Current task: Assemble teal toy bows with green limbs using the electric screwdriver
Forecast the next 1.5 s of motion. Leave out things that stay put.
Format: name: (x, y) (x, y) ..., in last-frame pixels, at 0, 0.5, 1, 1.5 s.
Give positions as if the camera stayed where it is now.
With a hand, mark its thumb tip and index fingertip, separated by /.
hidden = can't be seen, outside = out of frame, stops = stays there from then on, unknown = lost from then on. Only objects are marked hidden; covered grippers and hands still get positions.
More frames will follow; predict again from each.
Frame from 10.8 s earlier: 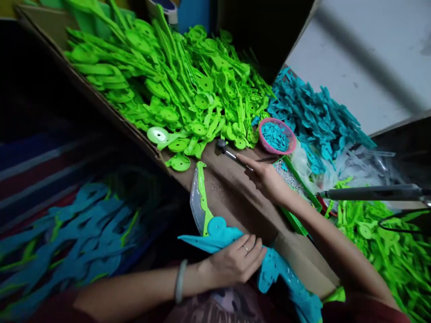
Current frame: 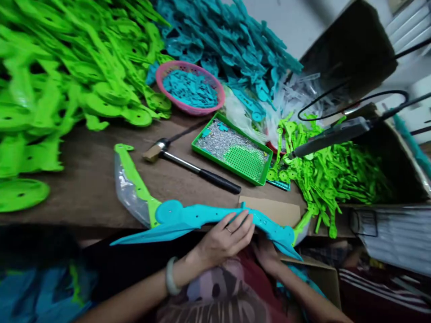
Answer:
teal toy bow with green limbs: (239, 217) (230, 221) (230, 226) (239, 226)
black-handled mallet: (195, 170) (194, 167) (310, 216) (321, 231)
left hand: (245, 238)/(252, 227) (248, 239)/(257, 225) (250, 247)/(264, 231) (257, 244)/(284, 229)
right hand: (253, 249)/(246, 250) (207, 177)/(201, 173) (329, 234)/(316, 209) (321, 242)/(319, 227)

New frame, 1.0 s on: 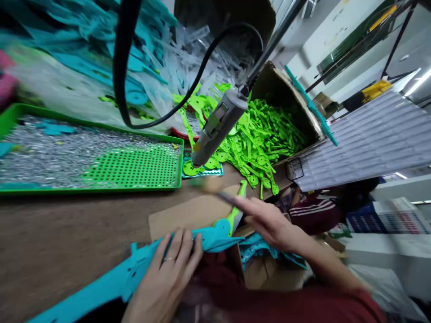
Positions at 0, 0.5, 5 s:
teal toy bow with green limbs: (141, 267) (144, 267) (76, 295)
black-handled mallet: (232, 201) (262, 199) outside
left hand: (184, 269)/(200, 238) (192, 259)/(214, 228) (119, 290)/(97, 318)
right hand: (249, 213)/(232, 194) (263, 209)/(259, 196) (205, 243)/(201, 220)

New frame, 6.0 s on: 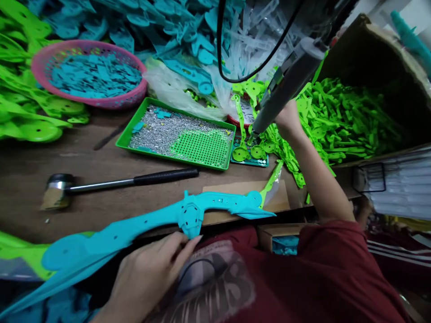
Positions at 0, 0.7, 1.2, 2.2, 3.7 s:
teal toy bow with green limbs: (189, 215) (192, 206) (193, 206) (186, 209) hidden
left hand: (199, 237)/(189, 248) (213, 203)/(200, 192) (209, 205)/(202, 193) (208, 204)/(202, 197) unknown
right hand: (260, 101)/(267, 104) (259, 199)/(252, 197) (232, 203)/(230, 202) (231, 206)/(224, 206) unknown

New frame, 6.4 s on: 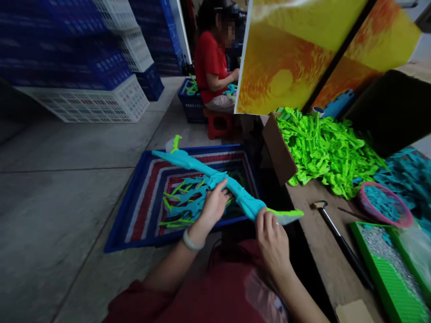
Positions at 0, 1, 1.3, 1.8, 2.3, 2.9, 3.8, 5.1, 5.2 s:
right hand: (266, 227)/(259, 212) outside unknown

